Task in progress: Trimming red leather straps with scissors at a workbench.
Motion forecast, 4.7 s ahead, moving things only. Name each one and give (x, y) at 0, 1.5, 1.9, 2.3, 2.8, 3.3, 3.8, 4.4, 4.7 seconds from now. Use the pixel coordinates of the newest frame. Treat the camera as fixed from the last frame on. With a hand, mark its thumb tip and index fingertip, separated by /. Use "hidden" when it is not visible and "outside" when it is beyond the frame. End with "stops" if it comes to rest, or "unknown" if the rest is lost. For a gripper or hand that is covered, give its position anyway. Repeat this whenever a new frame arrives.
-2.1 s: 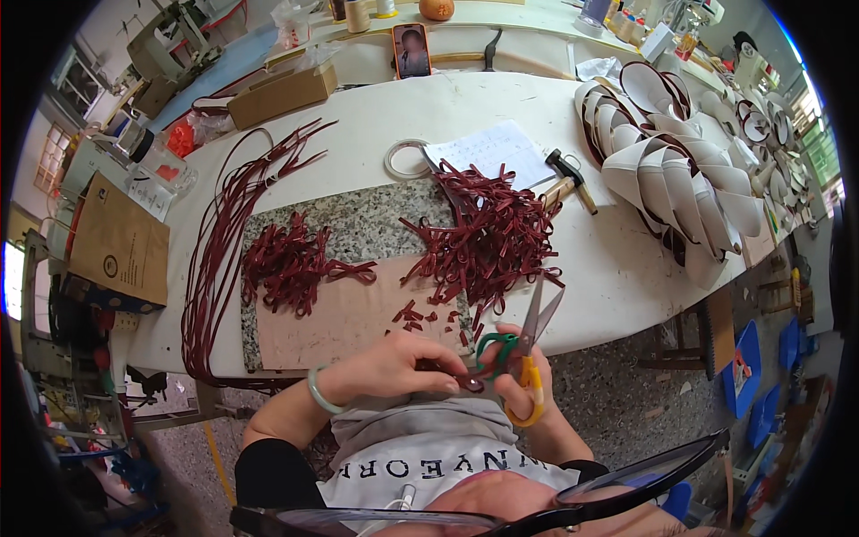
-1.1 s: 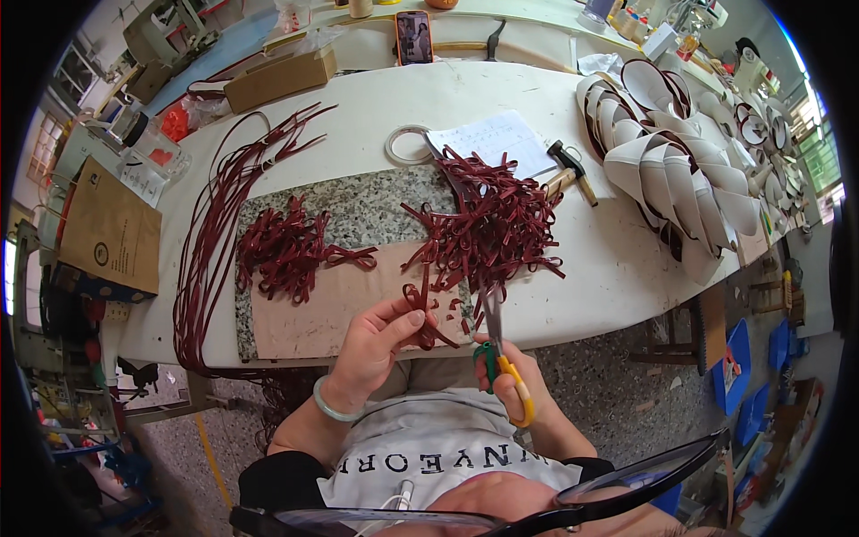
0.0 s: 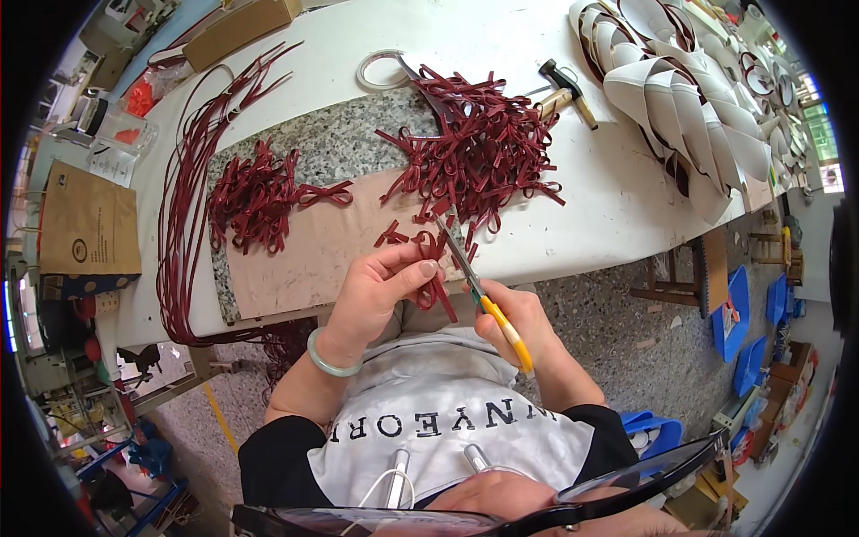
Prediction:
yellow and green handled scissors: (479, 293) (498, 284) (490, 284) (474, 285) (481, 287) (503, 291) (484, 283) (522, 258) (512, 256)
red leather strap bow: (432, 267) (366, 175) (376, 203) (386, 230) (402, 249) (377, 244) (382, 246) hidden hidden
red leather strap bow: hidden hidden (409, 169) (418, 237) (438, 259) (415, 222) (420, 219) hidden hidden
left hand: (427, 267)/(440, 264) (381, 180)/(386, 172) (418, 179)/(408, 162) (410, 234)/(419, 234) (432, 256)/(441, 260) (396, 218)/(414, 213) (403, 221)/(421, 214) (278, 185)/(226, 156) outside
right hand: (465, 326)/(471, 290) (484, 306)/(486, 293) (480, 307)/(478, 286) (470, 310)/(463, 286) (473, 310)/(466, 283) (495, 314)/(484, 287) (470, 314)/(476, 279) (531, 276)/(501, 262) (520, 275)/(493, 259)

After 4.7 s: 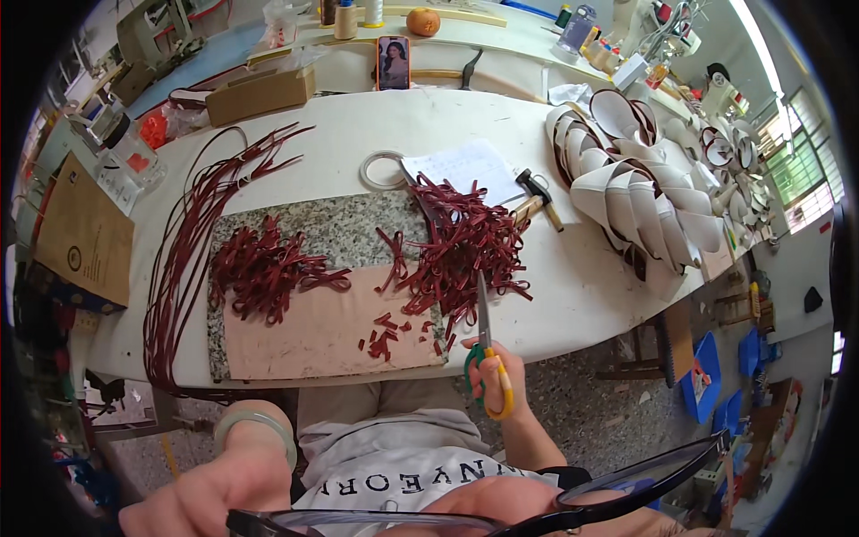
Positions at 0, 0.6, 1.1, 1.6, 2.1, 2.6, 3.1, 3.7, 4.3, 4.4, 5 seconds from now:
yellow and green handled scissors: (485, 344) (472, 346) (466, 348) (473, 350) (476, 357) (455, 367) (459, 373) (462, 373) (477, 364) (472, 365) (467, 364)
red leather strap bow: (396, 258) (396, 258) (396, 258) (396, 258) (392, 249) (421, 335) (427, 345) (416, 313) (427, 243) (423, 255) (401, 331)
red leather strap bow: hidden hidden hidden hidden hidden hidden hidden hidden hidden (440, 242) (430, 334)
right hand: (492, 359)/(467, 347) (475, 358)/(456, 348) (466, 360)/(450, 350) (471, 364)/(454, 350) (473, 374)/(459, 358) (448, 392)/(444, 363) (450, 391)/(446, 380) (456, 396)/(453, 368) (473, 380)/(463, 370) (468, 381)/(458, 369) (470, 382)/(449, 359)

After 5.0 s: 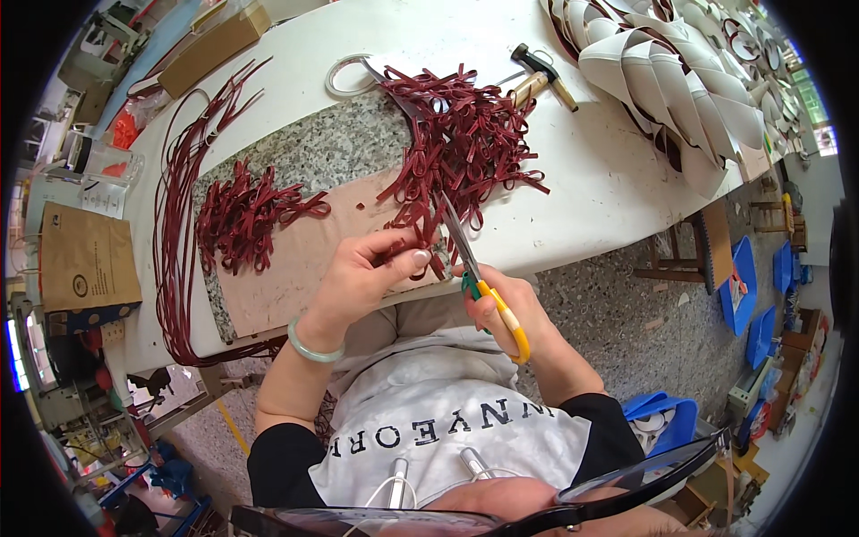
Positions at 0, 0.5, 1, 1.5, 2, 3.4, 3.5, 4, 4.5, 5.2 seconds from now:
yellow and green handled scissors: (476, 279) (474, 281) (494, 295) (477, 287) (487, 275) (487, 279) (494, 277) (475, 277) (497, 267) (491, 269)
red leather strap bow: (391, 251) (394, 255) (360, 229) (366, 238) hidden hidden hidden hidden hidden hidden
red leather strap bow: (427, 248) (427, 254) (396, 216) (408, 223) (386, 132) (390, 246) (374, 233) (370, 227) hidden hidden
red leather strap bow: hidden hidden hidden hidden hidden (429, 249) (418, 228) (411, 211) (323, 193) hidden
left hand: (424, 257)/(429, 250) (427, 259)/(429, 260) (384, 215)/(398, 209) (393, 221)/(411, 215) (414, 141)/(398, 138) (429, 252)/(434, 246) (414, 230)/(422, 223) (398, 215)/(410, 201) (337, 202)/(338, 190) (432, 188)/(413, 157)
right hand: (477, 303)/(459, 272) (471, 307)/(462, 281) (491, 316)/(479, 290) (469, 316)/(471, 282) (478, 296)/(478, 287) (483, 297)/(473, 283) (487, 298)/(477, 285) (463, 304)/(468, 269) (486, 283)/(480, 278) (480, 288)/(481, 274)

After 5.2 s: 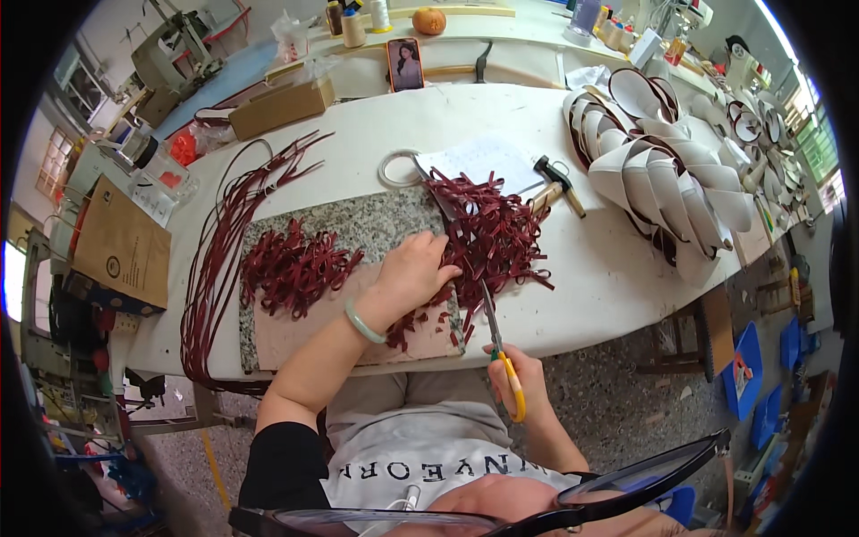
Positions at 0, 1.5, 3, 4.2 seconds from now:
yellow and green handled scissors: (498, 348) (482, 355) (476, 365) (479, 363)
red leather strap bow: hidden (416, 268) (416, 268) (437, 304)
left hand: (456, 273)/(444, 245) (405, 310)/(415, 294) (412, 308)/(422, 299) (405, 318)/(430, 300)
right hand: (486, 363)/(489, 353) (484, 374)/(470, 358) (461, 389)/(474, 360) (475, 380)/(474, 367)

